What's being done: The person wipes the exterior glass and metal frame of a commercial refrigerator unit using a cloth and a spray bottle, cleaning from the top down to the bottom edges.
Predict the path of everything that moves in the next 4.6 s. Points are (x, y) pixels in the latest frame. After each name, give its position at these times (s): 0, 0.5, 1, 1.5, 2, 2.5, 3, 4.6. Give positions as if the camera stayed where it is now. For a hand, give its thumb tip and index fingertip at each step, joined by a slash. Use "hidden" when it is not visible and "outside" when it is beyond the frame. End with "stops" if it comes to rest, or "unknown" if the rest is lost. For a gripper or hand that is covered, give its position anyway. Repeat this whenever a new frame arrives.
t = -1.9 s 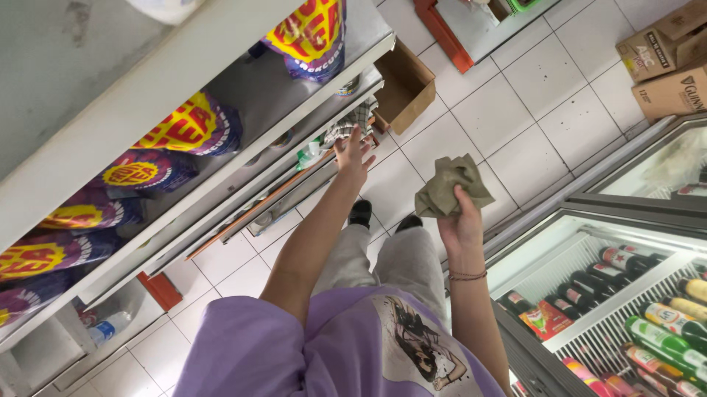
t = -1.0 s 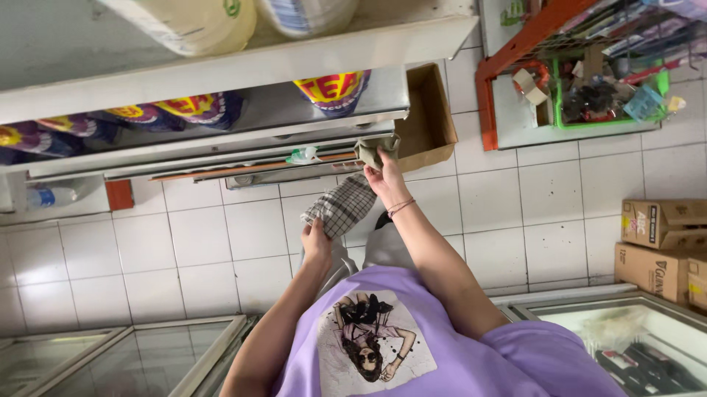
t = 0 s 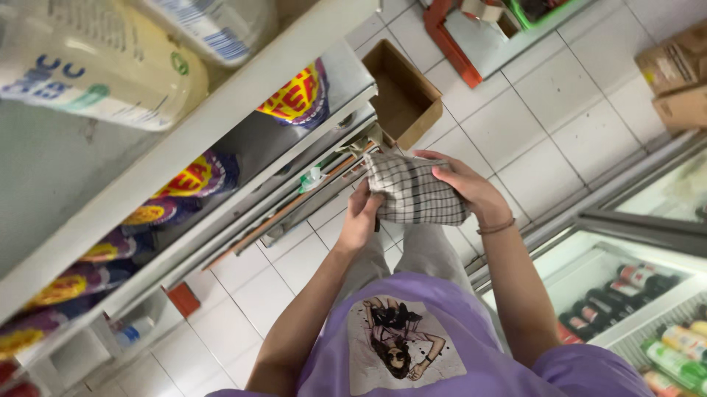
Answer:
checkered cloth: (416, 190) (543, 298) outside hidden hidden hidden hidden hidden
left hand: (379, 197)/(386, 178) (501, 321)/(538, 245) outside unknown
right hand: (435, 165)/(420, 158) (562, 318)/(551, 281) outside unknown

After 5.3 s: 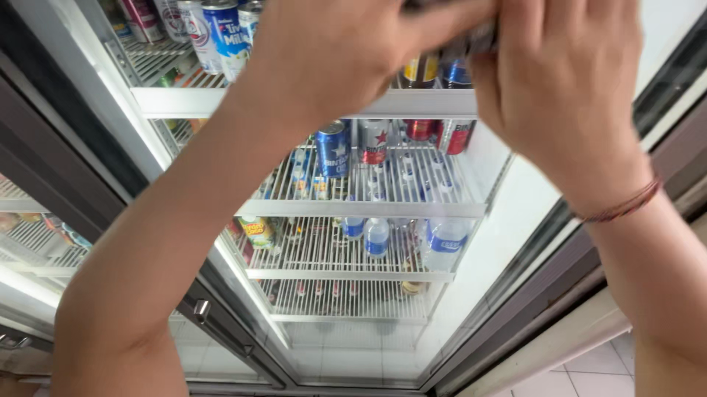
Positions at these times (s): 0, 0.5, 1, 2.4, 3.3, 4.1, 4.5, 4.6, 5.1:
checkered cloth: (458, 33) (322, 261) (189, 92) (315, 308) (408, 311) (447, 342) (414, 294) (399, 330) (296, 264)
left hand: (428, 91)/(467, 75) (320, 288)/(333, 271) (189, 138)/(181, 114) (313, 332)/(323, 317) (421, 330)/(429, 313) (445, 352)/(467, 342) (419, 315)/(429, 308) (400, 338)/(412, 331) (310, 291)/(305, 293)
right hand: (491, 94)/(497, 12) (344, 287)/(336, 268) (237, 123)/(207, 73) (341, 328)/(327, 316) (449, 346)/(424, 325) (552, 339)/(556, 329) (500, 334)/(506, 315) (479, 333)/(481, 311) (369, 338)/(361, 321)

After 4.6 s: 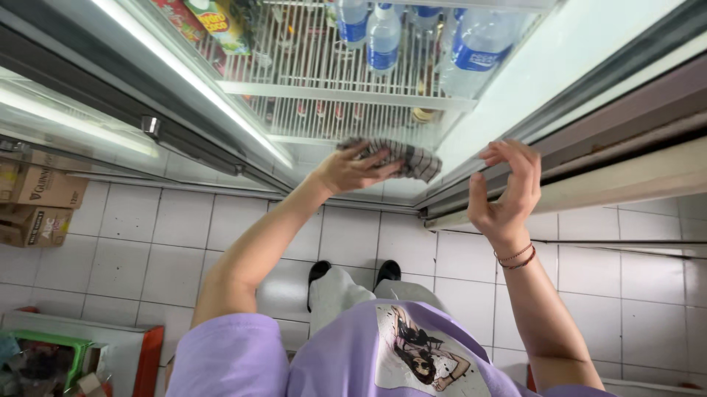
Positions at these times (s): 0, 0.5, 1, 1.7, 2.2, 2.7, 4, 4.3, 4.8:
checkered cloth: (391, 159) (251, 67) (233, 118) (317, 176) (308, 121) (381, 143) (405, 210) (385, 195) (359, 202)
left hand: (392, 167)/(405, 162) (278, 107)/(262, 109) (246, 146)/(246, 138) (317, 186)/(315, 182) (327, 133)/(323, 127) (383, 158)/(393, 162) (392, 212)/(404, 209) (382, 200)/(386, 195) (349, 207)/(355, 206)
right hand: (482, 172)/(494, 148) (346, 167)/(335, 148) (316, 171)/(302, 155) (370, 191)/(362, 192) (413, 190)/(419, 189) (428, 200)/(435, 197) (422, 225)/(425, 221) (408, 221)/(410, 216) (387, 218)/(389, 213)

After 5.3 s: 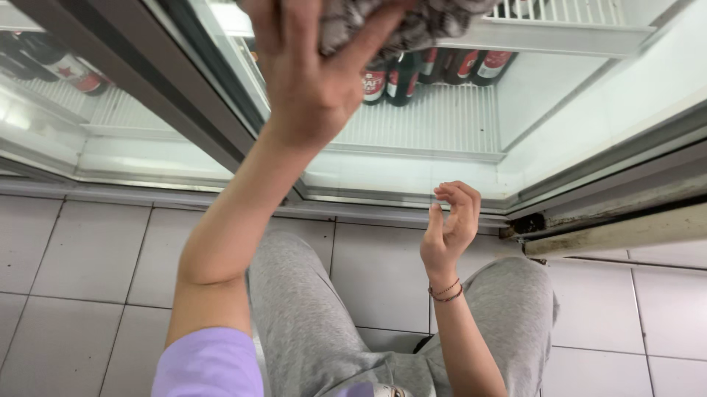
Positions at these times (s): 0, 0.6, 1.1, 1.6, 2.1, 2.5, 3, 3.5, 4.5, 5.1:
checkered cloth: (387, 22) (334, 115) (318, 188) (246, 79) (313, 201) (343, 127) (385, 186) (425, 207) (505, 211) (486, 233)
left hand: (372, 70)/(378, 37) (348, 144)/(339, 128) (338, 190)/(312, 187) (299, 77)/(260, 55) (343, 206)/(315, 202) (370, 135)/(380, 127) (397, 203)/(409, 187) (418, 214)/(433, 211) (503, 226)/(517, 220) (480, 247)/(502, 249)
right hand: (439, 205)/(440, 192) (397, 198)/(395, 186) (391, 207)/(386, 198) (349, 213)/(342, 204) (365, 219)/(359, 209) (421, 218)/(419, 208) (495, 237)/(495, 226) (551, 273)/(558, 262) (536, 277)/(540, 266) (532, 279)/(538, 266)

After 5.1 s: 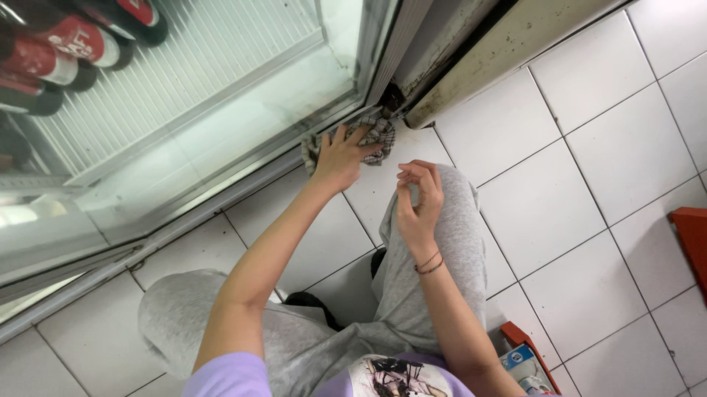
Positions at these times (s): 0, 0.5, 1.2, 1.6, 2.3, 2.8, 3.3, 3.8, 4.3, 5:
checkered cloth: (351, 139) (346, 291) hidden hidden hidden outside hidden hidden hidden hidden
left hand: (353, 159)/(376, 145) (283, 266)/(305, 216) unknown
right hand: (404, 180)/(400, 165) (436, 196)/(381, 176) unknown

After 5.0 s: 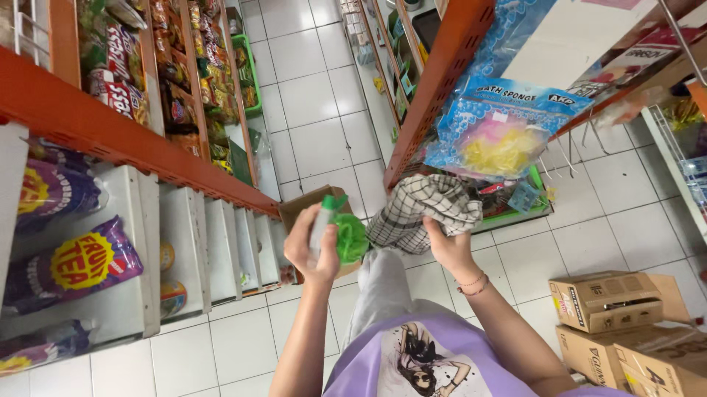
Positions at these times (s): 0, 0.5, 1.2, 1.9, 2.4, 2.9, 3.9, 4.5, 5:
checkered cloth: (425, 210) (382, 114) outside outside outside outside outside outside outside
green spray bottle: (339, 232) (314, 65) outside outside outside outside outside outside hidden
left hand: (332, 221)/(322, 203) (317, 68)/(306, 49) outside outside outside outside outside outside outside
right hand: (427, 216)/(427, 203) (376, 121)/(375, 109) outside outside outside outside outside outside outside

